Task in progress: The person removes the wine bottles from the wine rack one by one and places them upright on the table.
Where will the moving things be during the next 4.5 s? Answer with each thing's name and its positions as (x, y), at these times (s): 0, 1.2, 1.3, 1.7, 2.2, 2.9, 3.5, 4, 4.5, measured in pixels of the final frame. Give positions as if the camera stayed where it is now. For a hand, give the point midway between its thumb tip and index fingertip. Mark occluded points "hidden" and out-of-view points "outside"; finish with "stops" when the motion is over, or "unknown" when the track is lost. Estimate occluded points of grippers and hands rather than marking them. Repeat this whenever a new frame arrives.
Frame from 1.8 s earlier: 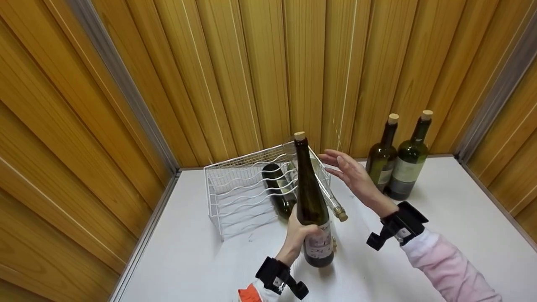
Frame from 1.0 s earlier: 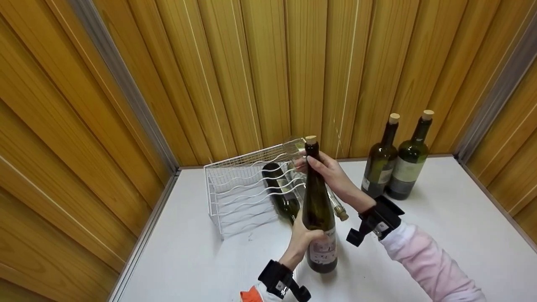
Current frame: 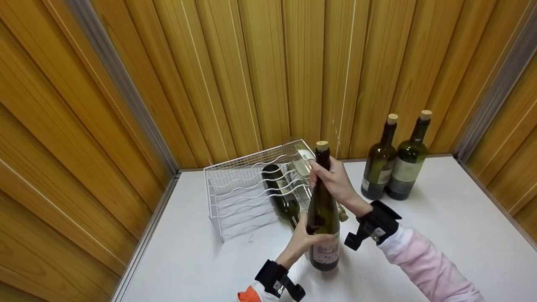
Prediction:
tall dark olive wine bottle with white label: (323, 214) (360, 220) (365, 219) (386, 211) (404, 195) (420, 185) (421, 182) stops
left hand: (328, 226) (304, 209) (304, 209) (304, 211) (305, 213) (302, 215) stops
right hand: (317, 171) (360, 175) (367, 172) (392, 165) (416, 154) (432, 145) (434, 142) (435, 139) (435, 138)

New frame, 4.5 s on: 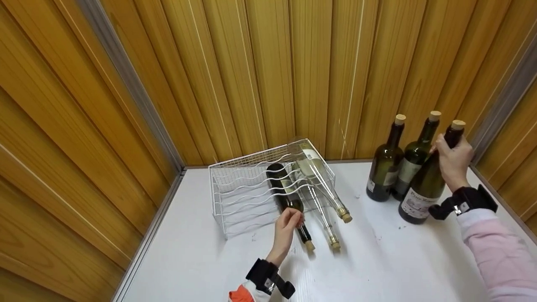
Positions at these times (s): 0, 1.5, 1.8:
left hand: (306, 218) (305, 185) (307, 176)
right hand: (444, 139) (377, 174) (370, 184)

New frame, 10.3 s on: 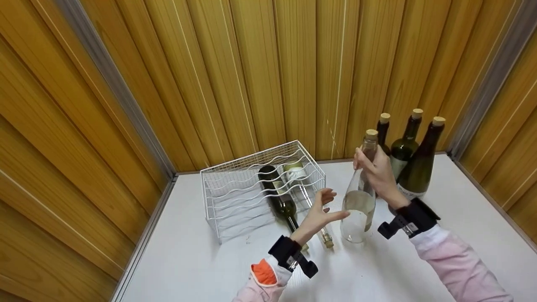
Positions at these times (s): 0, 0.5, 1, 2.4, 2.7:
clear glass wine bottle with pale label: (360, 194) (380, 183) (386, 180) stops
left hand: (345, 205) (342, 206) (341, 207) (335, 199) (325, 186)
right hand: (361, 155) (386, 144) (393, 143) (394, 138) (403, 123)

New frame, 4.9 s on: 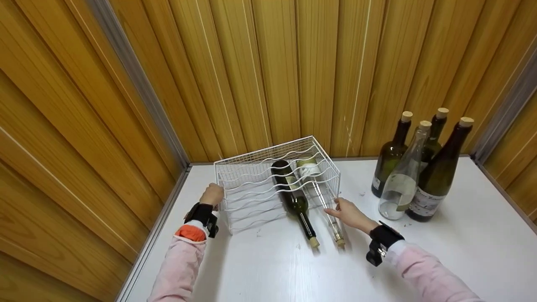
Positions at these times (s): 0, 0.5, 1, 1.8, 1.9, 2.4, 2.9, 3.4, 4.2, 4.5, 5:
clear glass wine bottle with green and white label: (319, 195) (319, 195) (321, 196) (324, 197) (325, 198) (335, 201) (346, 204) (355, 206) stops
left hand: (222, 191) (222, 193) (223, 193) (223, 193) (223, 193) (223, 193) (223, 193) (223, 193) (223, 192) (222, 183) (280, 170)
right hand: (335, 208) (329, 219) unknown

